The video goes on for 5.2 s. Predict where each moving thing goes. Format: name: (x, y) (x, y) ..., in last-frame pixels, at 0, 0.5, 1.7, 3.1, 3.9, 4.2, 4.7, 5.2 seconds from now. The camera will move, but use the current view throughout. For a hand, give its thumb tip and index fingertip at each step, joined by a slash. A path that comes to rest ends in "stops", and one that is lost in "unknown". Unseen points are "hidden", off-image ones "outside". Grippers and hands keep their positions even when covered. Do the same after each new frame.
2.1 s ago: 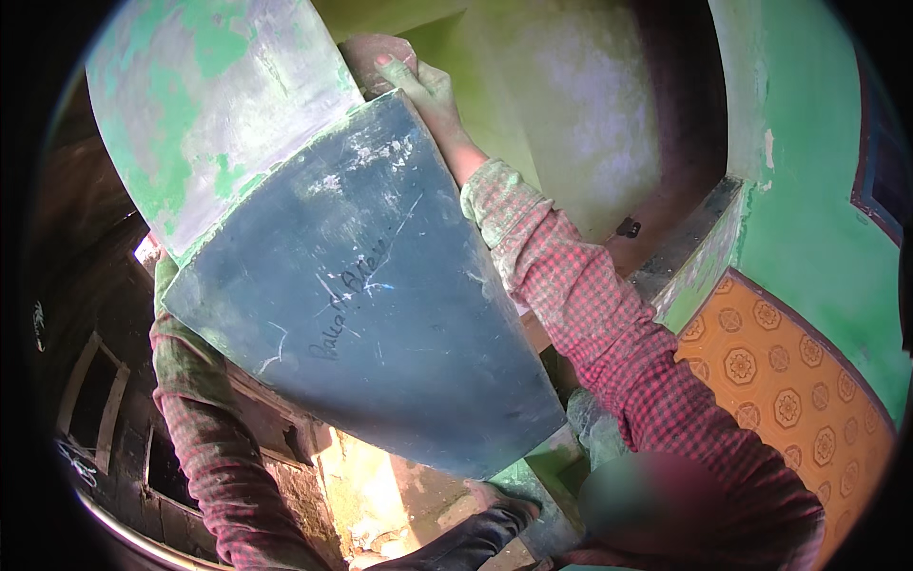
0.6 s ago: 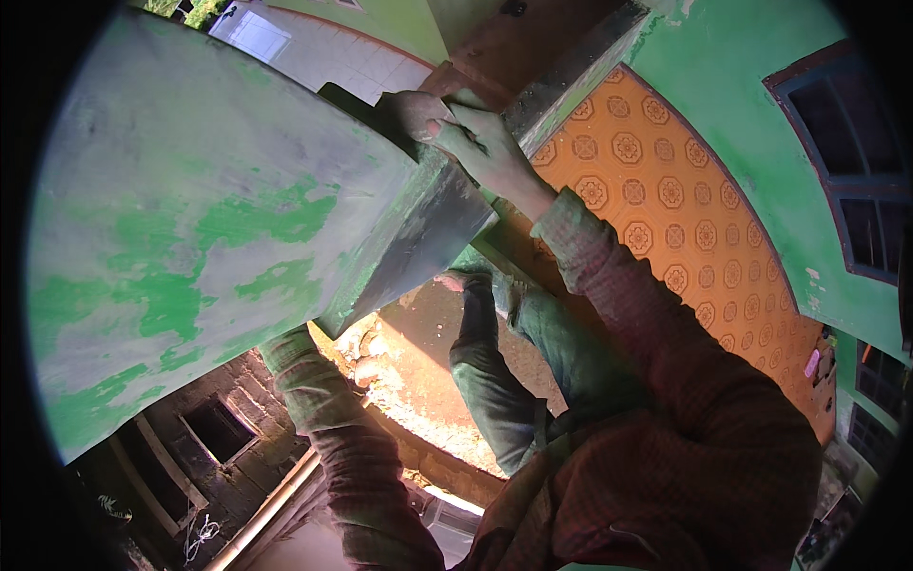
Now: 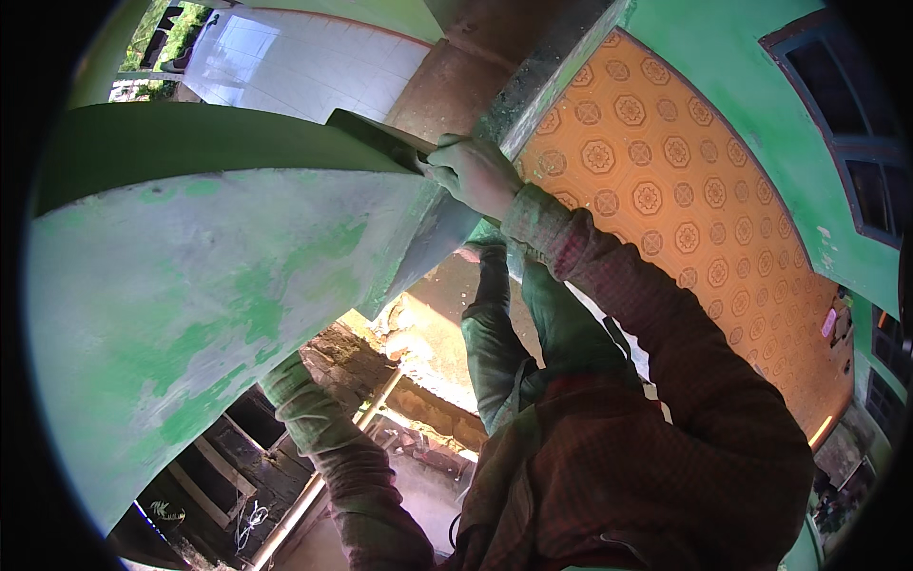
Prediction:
folded piece of sandpaper: (427, 161) hidden (436, 161) (438, 182) (435, 201) (441, 203) (439, 194) (429, 208)
right hand: (428, 167)/(432, 170) (365, 141)/(365, 136) (449, 165)/(455, 161) (466, 199)/(432, 173) (467, 202)/(426, 200) (474, 197)/(429, 193) (465, 188)/(422, 190) (453, 204)/(416, 202)

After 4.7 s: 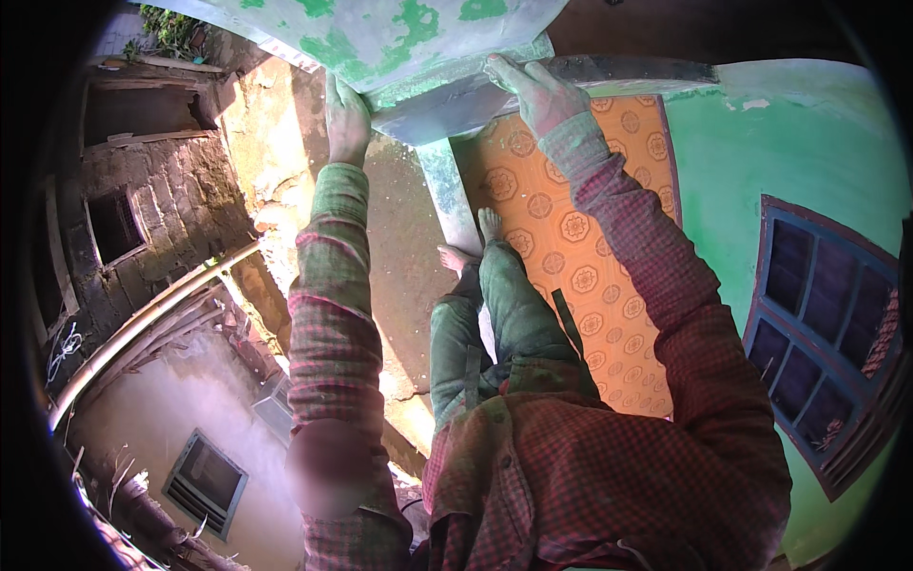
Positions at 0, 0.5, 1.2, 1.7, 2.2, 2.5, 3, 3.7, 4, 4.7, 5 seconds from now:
folded piece of sandpaper: (498, 74) (479, 77) (513, 65) (500, 65) (511, 65) (532, 51) (529, 50) (567, 56) (528, 45) (523, 30) (517, 35)
left hand: (337, 81)/(332, 76) (331, 84)/(332, 76) (329, 81)/(330, 71) (326, 81)/(321, 68) (327, 81)/(324, 73) (326, 79)/(324, 70) (328, 79)/(325, 70) (323, 81)/(325, 75) (320, 81)/(330, 75) (311, 87)/(326, 88) (304, 89)/(320, 92)
right hand: (522, 89)/(488, 59) (502, 92)/(473, 63) (508, 85)/(489, 54) (507, 84)/(492, 52) (530, 80)/(513, 48) (535, 77)/(515, 49) (542, 74)/(525, 44) (570, 65)/(553, 40) (547, 69)/(529, 35) (540, 58)/(518, 33) (537, 54)/(518, 32)

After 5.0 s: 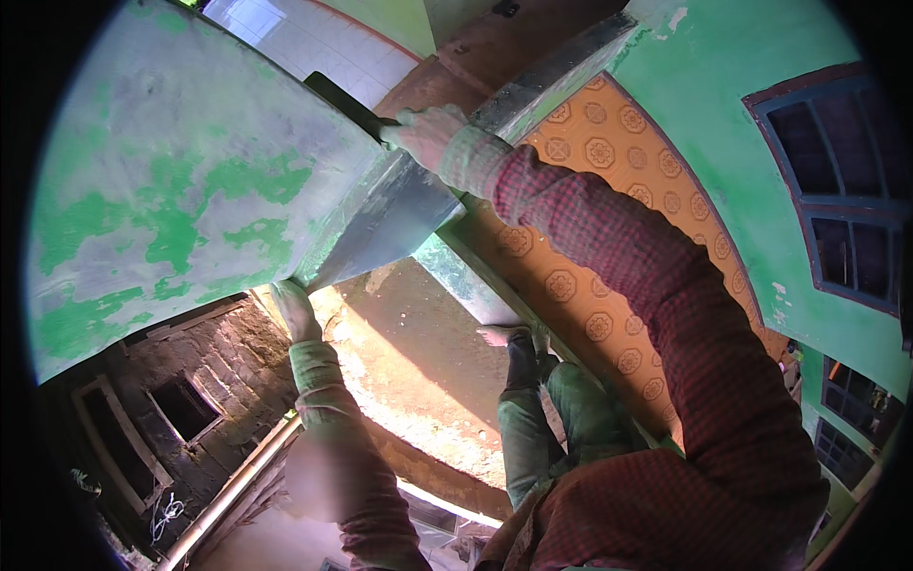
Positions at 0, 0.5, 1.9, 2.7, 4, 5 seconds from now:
folded piece of sandpaper: (391, 137) (383, 132) (396, 162) hidden hidden hidden
left hand: (271, 271)/(286, 265) (269, 272)/(284, 272) (265, 264)/(280, 272) (270, 271)/(279, 278) (273, 290)/(282, 293) (279, 292)/(288, 300)
right hand: (419, 142)/(392, 133) (412, 142)/(394, 134) (424, 165)/(392, 142) (385, 145)/(383, 140) (336, 110)/(328, 99) (337, 126)/(326, 109)

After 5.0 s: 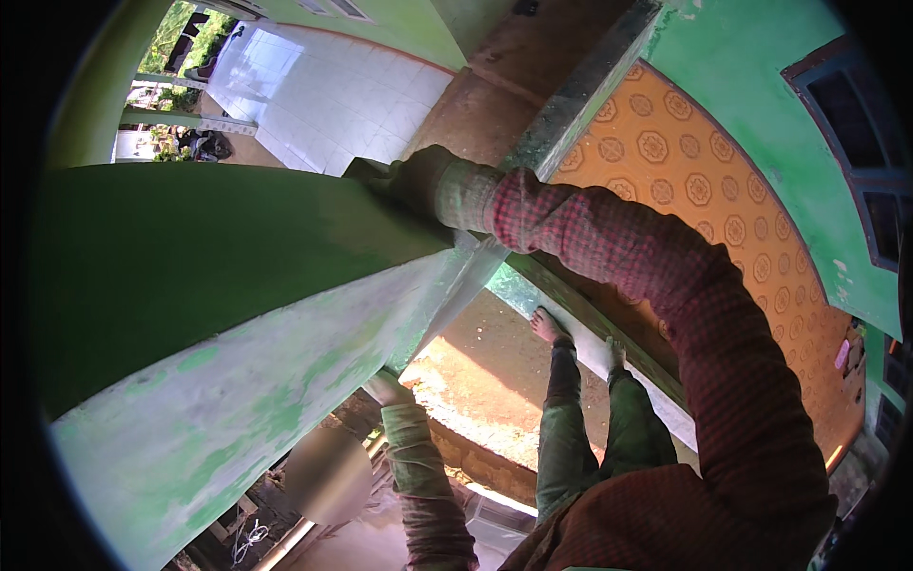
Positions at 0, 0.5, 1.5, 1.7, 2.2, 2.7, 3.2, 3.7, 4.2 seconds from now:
folded piece of sandpaper: hidden hidden hidden hidden hidden (446, 219) (461, 235) (514, 225) (463, 234)
left hand: (362, 355)/(372, 361) (358, 362)/(363, 353) (355, 352)/(372, 356) (356, 356)/(373, 352) (354, 356)/(371, 358) (352, 349)/(363, 354) (349, 336)/(360, 340) (344, 335)/(355, 333) (345, 331)/(355, 324)
right hand: (394, 211)/(377, 190) (379, 199)/(371, 184) (359, 178)/(359, 174) (370, 180)/(370, 174) (418, 202)/(399, 193) (477, 229)/(453, 223) (493, 249)/(455, 221) (517, 243)/(502, 219) (485, 253)/(469, 233)

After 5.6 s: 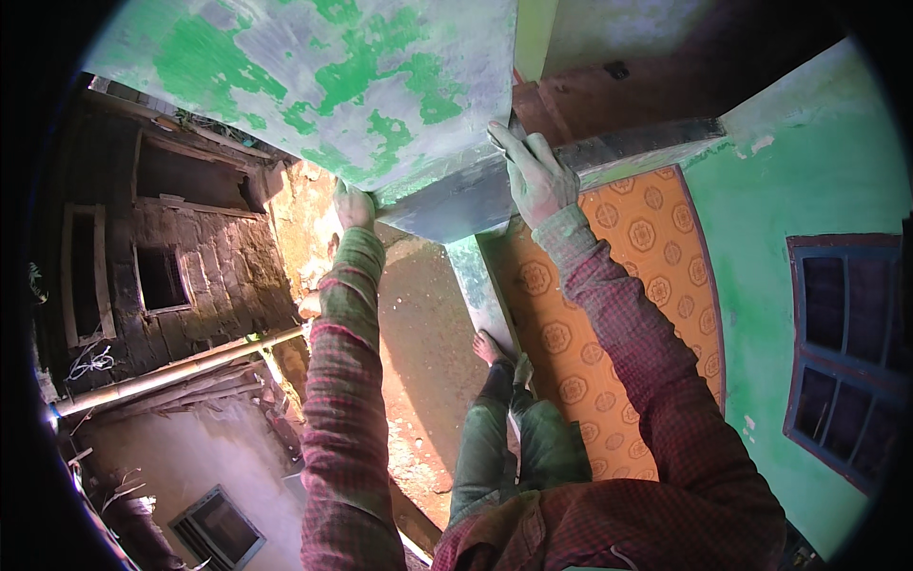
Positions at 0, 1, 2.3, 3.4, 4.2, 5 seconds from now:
folded piece of sandpaper: (502, 138) (458, 152) (421, 190) (416, 191) (414, 192) (402, 199)
left hand: (352, 176)/(357, 169) (353, 169)/(358, 162) (272, 36)/(288, 16) (308, 70)/(305, 64) (323, 43)/(303, 37) (483, 388)/(467, 376)
right hand: (511, 161)/(492, 126) (461, 176)/(448, 155) (437, 197)/(410, 186) (440, 199)/(415, 187) (434, 200)/(416, 187) (415, 203)/(392, 194)

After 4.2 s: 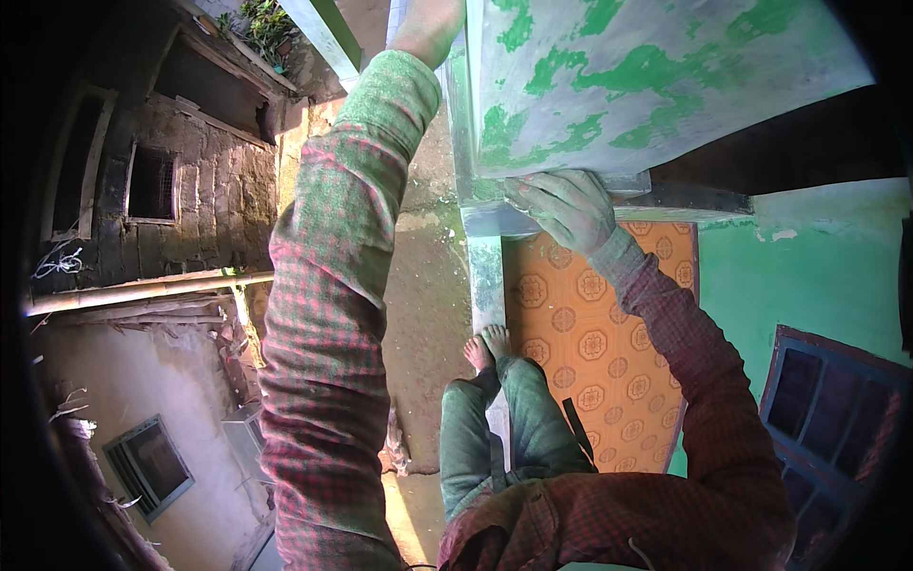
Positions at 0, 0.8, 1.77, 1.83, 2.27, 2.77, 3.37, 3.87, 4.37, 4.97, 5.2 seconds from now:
folded piece of sandpaper: (516, 193) (506, 197) (496, 201) (479, 222) (471, 236) (491, 158) (498, 146) (485, 124) (489, 91) (489, 74) (486, 71)
left hand: outside (481, 399)/(463, 381) (484, 262)/(493, 235) (490, 255)/(497, 226) (438, 233)/(443, 206) (503, 145)/(475, 139) (512, 151)/(476, 145) (492, 113)/(463, 76) (491, 86)/(466, 47) (481, 86)/(457, 55) (471, 91)/(459, 53)
right hand: (533, 209)/(522, 189) (516, 206)/(498, 188) (509, 225)/(500, 196) (499, 244)/(490, 208) (662, 175)/(717, 113) (802, 77)/(854, 90) (794, 101)/(824, 95) (741, 112)/(716, 86) (707, 119)/(689, 78) (459, 170)/(465, 117) (452, 168)/(467, 104)

